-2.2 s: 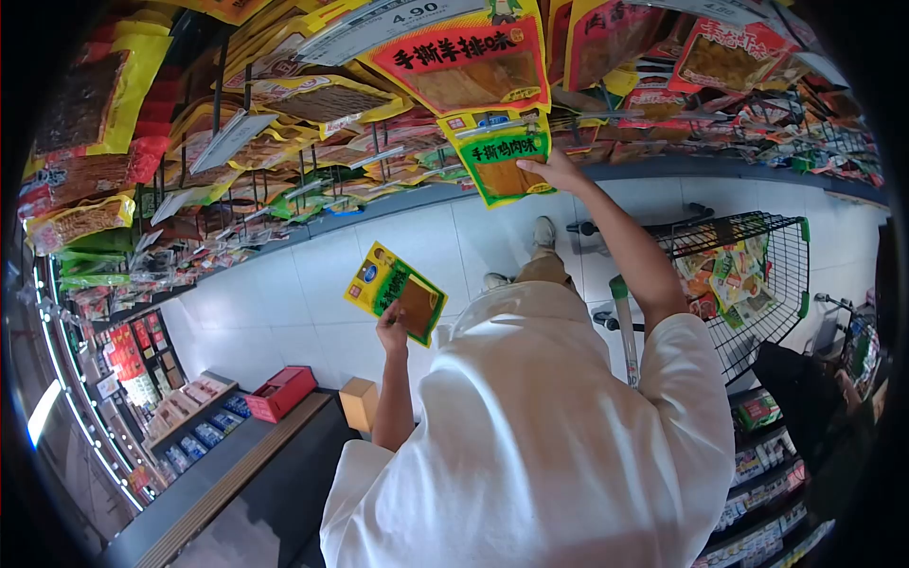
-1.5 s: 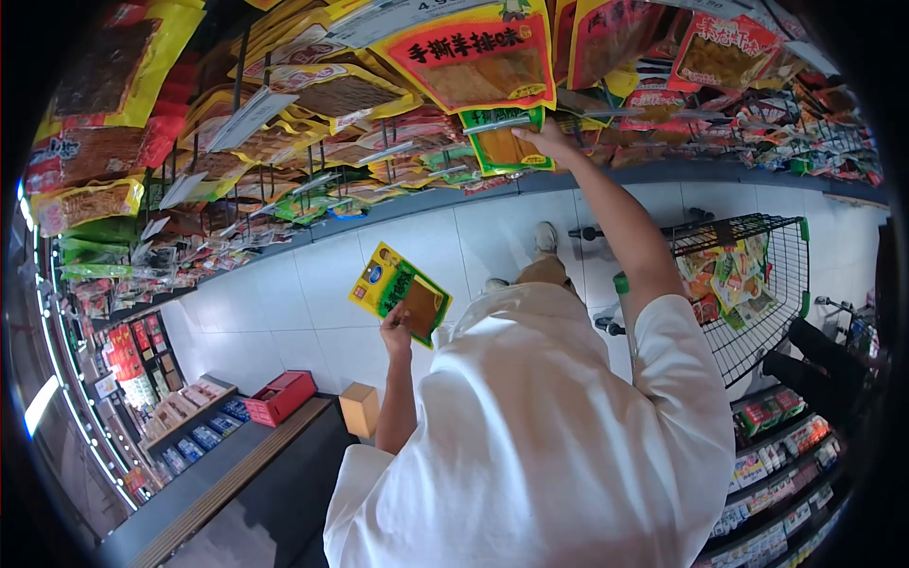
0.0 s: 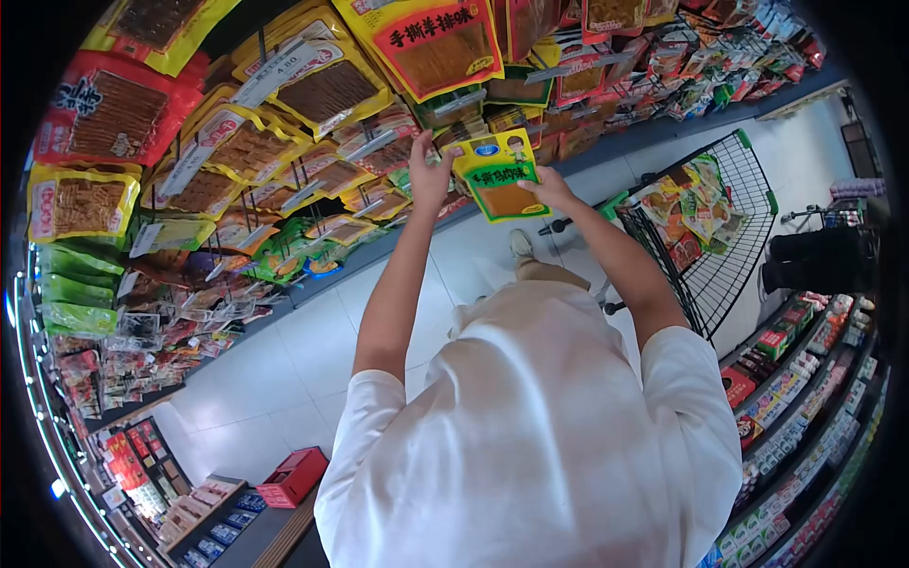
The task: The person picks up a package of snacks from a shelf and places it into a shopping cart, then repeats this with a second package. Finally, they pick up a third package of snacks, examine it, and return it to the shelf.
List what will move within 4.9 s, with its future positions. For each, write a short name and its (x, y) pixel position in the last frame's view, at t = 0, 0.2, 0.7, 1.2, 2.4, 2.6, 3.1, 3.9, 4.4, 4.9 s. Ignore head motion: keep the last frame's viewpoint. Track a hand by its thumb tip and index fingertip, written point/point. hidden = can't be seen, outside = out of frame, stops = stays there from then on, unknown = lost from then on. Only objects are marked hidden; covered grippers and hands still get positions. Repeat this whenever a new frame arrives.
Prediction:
yellow and green snack packet: (497, 176) (502, 157) (478, 159) (480, 152) (473, 122) (467, 126) (459, 120) (468, 120) (454, 114) (454, 114)
left hand: (453, 149)/(429, 130) (457, 120)/(435, 107) (439, 100)/(443, 102) (434, 98)/(444, 98) (443, 122)/(443, 116) (447, 131)/(443, 122) (453, 170)/(457, 167) (432, 380)/(435, 376) (443, 389)/(446, 384) (446, 359)/(446, 352)
right hand: (518, 183)/(522, 175) (519, 164)/(522, 157) (496, 162)/(497, 154) (495, 154)/(503, 150) (482, 100)/(493, 105) (491, 100)/(506, 95) (465, 150)/(461, 143) (470, 128)/(470, 119) (442, 129)/(442, 124) (508, 223)/(503, 224)

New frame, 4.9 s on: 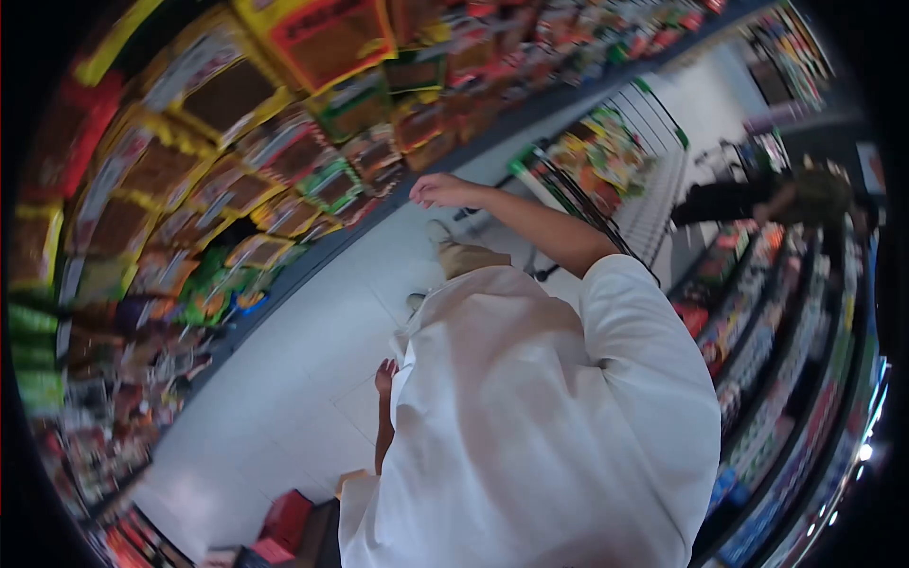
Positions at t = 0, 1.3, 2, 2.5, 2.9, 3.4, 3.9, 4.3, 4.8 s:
red and white snack pouch: hidden (602, 208) (602, 208) (602, 208) (622, 213) (616, 211) (661, 132) (652, 149) (612, 154)
black wire shopping cart with green trim: (604, 177) (604, 177) (609, 172) (604, 182) (601, 188) (600, 180) (623, 175) stops
left hand: (390, 360)/(388, 354) (569, 175)/(568, 176) (567, 171)/(565, 172) (568, 174)/(562, 178) (566, 179)/(561, 183) (570, 174)/(572, 176) (583, 151)/(580, 155) (559, 110)/(580, 129) (582, 175)/(575, 148)
right hand: (418, 196)/(413, 199) (578, 223)/(576, 226) (557, 188)/(554, 188) (588, 195)/(588, 202) (616, 214)/(628, 225) (619, 213)/(614, 216) (673, 166)/(674, 159) (681, 142)/(678, 122) (655, 149)/(652, 128)

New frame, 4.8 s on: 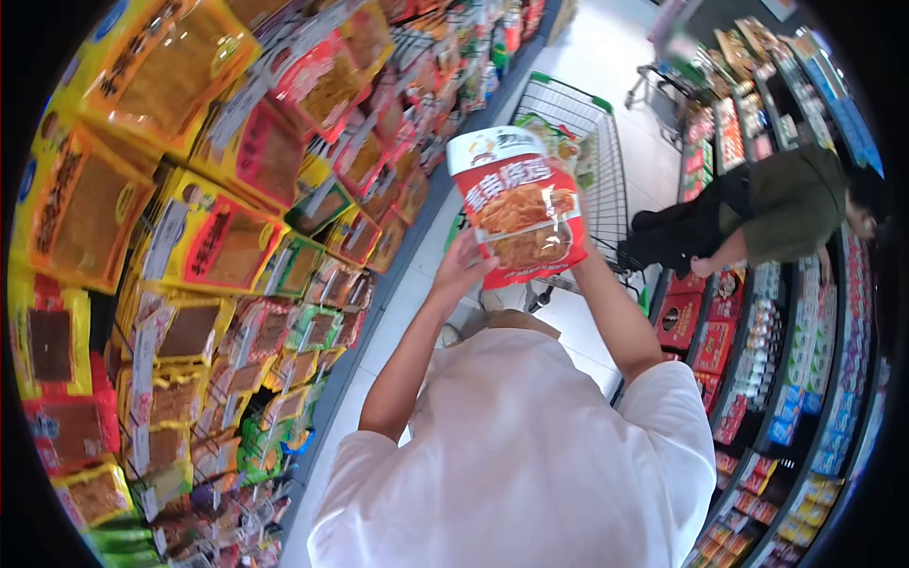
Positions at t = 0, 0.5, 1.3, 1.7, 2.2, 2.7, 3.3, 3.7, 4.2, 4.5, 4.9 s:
red and white snack pouch: (517, 207) (503, 222) (479, 227) (474, 218) (493, 216) (496, 217) (497, 199) (504, 175) (517, 164) (505, 121) (444, 93)
left hand: (491, 258)/(477, 228) (487, 267)/(485, 247) (466, 276)/(465, 262) (467, 278)/(457, 279) (484, 263)/(482, 250) (486, 250)/(481, 242) (498, 219)/(491, 217) (509, 198)/(501, 195) (526, 178)/(519, 180) (508, 137)/(500, 137) (453, 114)/(449, 116)
right hand: (546, 192)/(533, 171) (582, 214)/(568, 195) (512, 271)/(508, 256) (503, 262)/(498, 242) (510, 256)/(511, 250) (513, 253)/(512, 249) (522, 228)/(516, 230) (537, 201)/(532, 202) (546, 188)/(540, 189) (530, 132)/(534, 116) (477, 94)/(478, 81)

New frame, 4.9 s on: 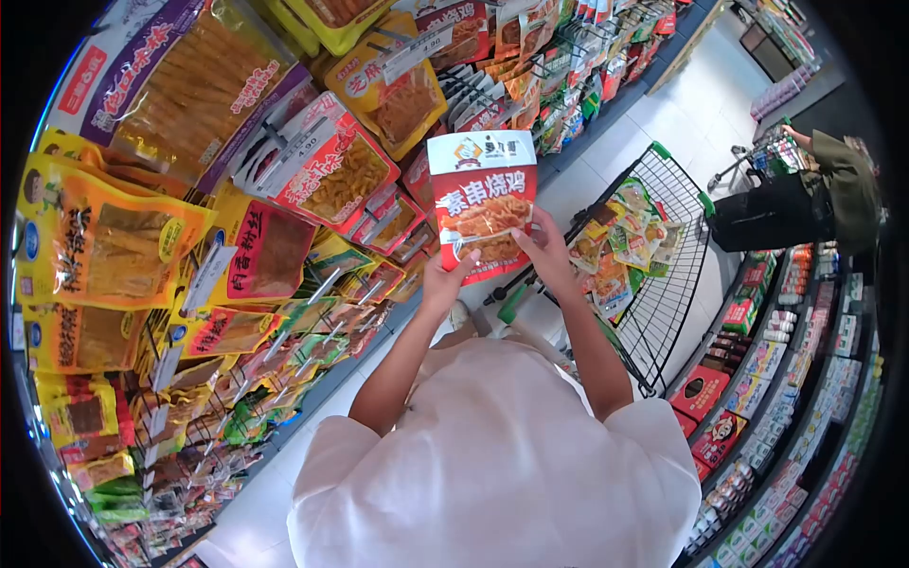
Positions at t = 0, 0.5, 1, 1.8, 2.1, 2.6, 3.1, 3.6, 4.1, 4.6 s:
red and white snack pouch: (484, 203) (502, 231) (501, 213) (513, 215) (510, 218) (511, 200) (506, 188) (493, 185) stops
left hand: (476, 256)/(475, 249) (491, 273)/(492, 260) (500, 261)/(496, 246) (515, 263)/(508, 248) (513, 265)/(505, 253) (511, 256)/(505, 243) (502, 252)/(499, 240) (499, 246)/(496, 235) (499, 246)/(495, 236) (510, 247)/(503, 232)
right hand: (516, 234)/(527, 206) (526, 255)/(538, 243) (529, 232)/(537, 220) (542, 234)/(547, 221) (538, 236)/(542, 222) (545, 221)/(549, 207) (546, 226)/(543, 215) (533, 227)/(524, 223) stops

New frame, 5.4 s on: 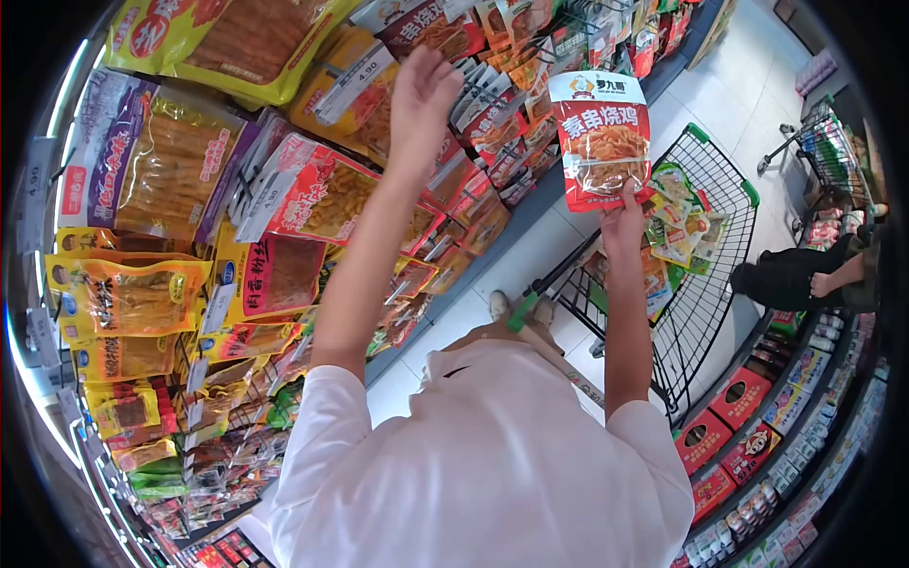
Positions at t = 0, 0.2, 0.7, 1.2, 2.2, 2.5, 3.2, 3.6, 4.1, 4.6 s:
red and white snack pouch: (602, 141) (603, 148) (608, 158) (553, 137) (482, 65) (488, 66) (497, 65) (457, 37) (457, 37) hidden
black wire shopping cart with green trim: (668, 256) (668, 256) (668, 256) (668, 256) (668, 256) (668, 256) (668, 256) (668, 256) (668, 256) (652, 266)
left hand: (457, 72)/(427, 48) (455, 41)/(421, 23) (466, 27)/(452, 10) (445, 6)/outside outside outside (453, 2)/outside (507, 84)/(502, 58) outside outside
right hand: (632, 182)/(623, 173) (634, 186)/(623, 179) (645, 194)/(632, 189) (621, 170)/(601, 163) (565, 88)/(543, 93) (568, 89)/(545, 96) (578, 85)/(557, 93) (553, 123)/(546, 129) (567, 278)/(567, 270) (523, 340)/(530, 322)

